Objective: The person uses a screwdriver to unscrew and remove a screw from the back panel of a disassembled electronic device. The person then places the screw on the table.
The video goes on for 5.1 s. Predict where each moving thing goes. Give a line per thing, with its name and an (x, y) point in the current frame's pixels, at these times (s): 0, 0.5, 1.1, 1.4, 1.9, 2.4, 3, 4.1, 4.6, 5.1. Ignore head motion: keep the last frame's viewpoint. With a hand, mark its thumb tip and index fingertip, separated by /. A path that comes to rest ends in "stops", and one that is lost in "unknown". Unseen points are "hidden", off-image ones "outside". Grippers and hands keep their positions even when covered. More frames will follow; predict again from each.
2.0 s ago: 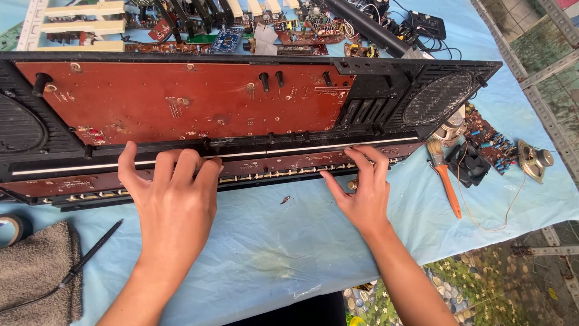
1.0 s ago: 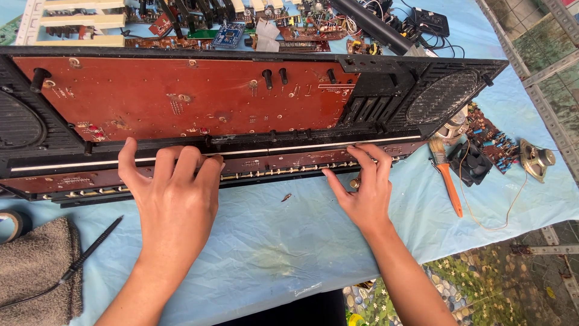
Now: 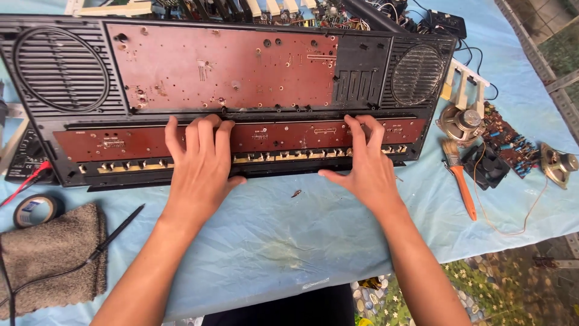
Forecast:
black electronic keyboard casing with red circuit boards: (237, 104) (247, 110) (247, 136) (250, 135) (258, 143) (250, 140) stops
slim metal screwdriver: hidden hidden hidden (355, 164) (373, 163) (393, 162) (447, 165) (436, 163) (454, 132) (456, 142)
left hand: (232, 185)/(226, 124) (241, 192)/(229, 124) (258, 202)/(230, 138) (260, 199)/(233, 139) (265, 209)/(237, 144) (273, 211)/(251, 146) (285, 206)/(268, 147) (296, 202)/(277, 143) stops
right hand: (321, 177)/(344, 118) (324, 180)/(345, 121) (322, 188)/(337, 133) (326, 193)/(338, 135) (328, 188)/(338, 144) (379, 143)/(380, 156) (491, 161)/(459, 162) (465, 150)/(445, 160) (510, 106)/(476, 122) (503, 125)/(470, 141)

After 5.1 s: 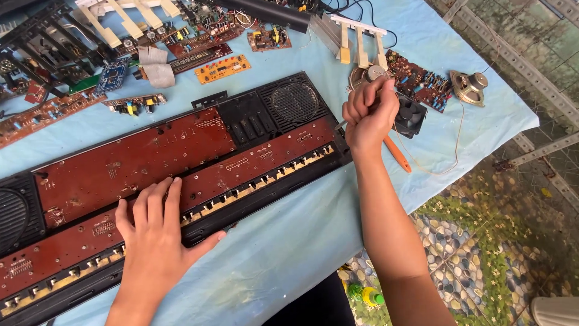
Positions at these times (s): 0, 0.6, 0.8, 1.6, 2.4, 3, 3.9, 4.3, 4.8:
right hand: (389, 81)/(370, 106) (383, 78)/(368, 103) (376, 74)/(363, 102) (375, 76)/(357, 102) (352, 71)/(360, 100) (366, 64)/(373, 92) (388, 70)/(374, 104) (367, 58)/(363, 92) (368, 68)/(358, 88)

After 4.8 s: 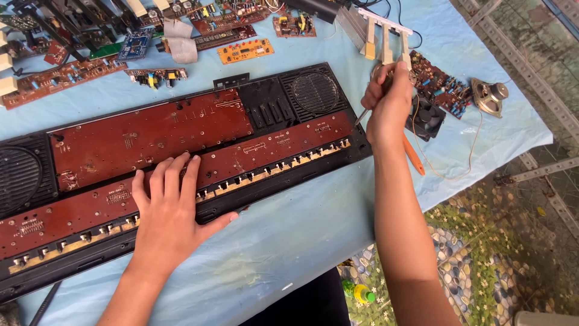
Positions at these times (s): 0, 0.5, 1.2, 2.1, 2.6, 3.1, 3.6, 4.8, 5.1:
slim metal screwdriver: (371, 104) (368, 100) (365, 106) (375, 107) (373, 111) (371, 110) (372, 109) (367, 125) (362, 126)
right hand: (398, 65)/(385, 84) (399, 50)/(377, 76) (364, 57)/(381, 88) (377, 100)/(398, 88) (373, 100)/(386, 101) (371, 96)/(385, 97) (371, 98)/(383, 86) (349, 129)/(364, 135) (352, 131)/(373, 140)

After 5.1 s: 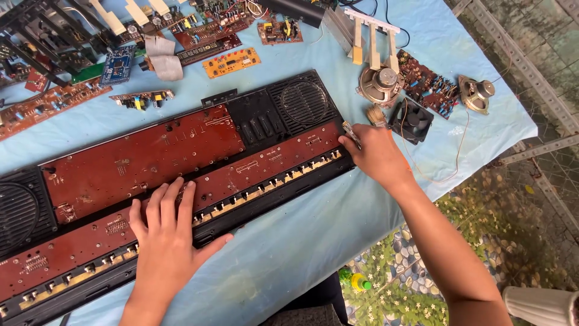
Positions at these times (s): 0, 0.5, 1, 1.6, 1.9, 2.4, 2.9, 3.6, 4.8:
slim metal screwdriver: (351, 133) (340, 137) (362, 120) (360, 110) (359, 110) (348, 109) (353, 109) (356, 106) (377, 117)
right hand: (342, 138)/(363, 147) (346, 143)/(352, 141) (346, 123)/(365, 127) (356, 97)/(374, 113) (353, 95)/(372, 113) (341, 103)/(357, 113) (358, 96)/(351, 81) (353, 89)/(369, 61) (363, 114)/(365, 114)

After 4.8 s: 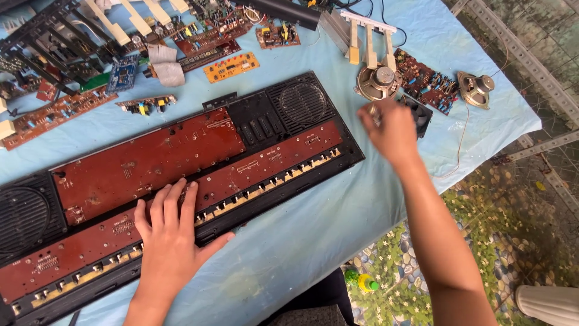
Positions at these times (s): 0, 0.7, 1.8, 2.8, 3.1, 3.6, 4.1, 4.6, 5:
slim metal screwdriver: (375, 115) (361, 108) (347, 110) (342, 109) (342, 112) (339, 109) (341, 108) stops
right hand: (361, 113)/(363, 113) (356, 92)/(363, 96) (346, 100)/(353, 99) (338, 102)/(348, 106) (372, 77)/(357, 109) (356, 74)/(353, 103) (369, 72)/(358, 104) (354, 86)/(355, 112) (376, 81)/(355, 109)

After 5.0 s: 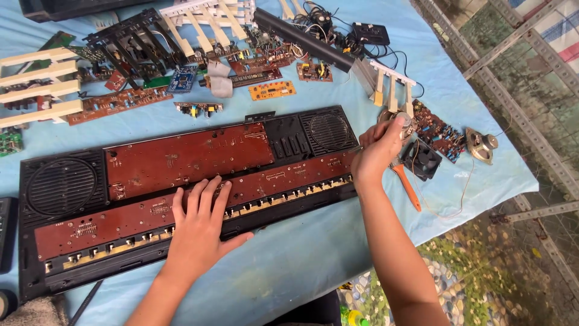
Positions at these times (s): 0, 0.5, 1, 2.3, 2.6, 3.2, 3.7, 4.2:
right hand: (402, 121)/(379, 142) (395, 128)/(387, 150) (401, 123)/(383, 147) (385, 124)/(377, 148) (400, 120)/(378, 142) (406, 121)/(388, 147) (382, 121)/(372, 147) (377, 110)/(377, 131)

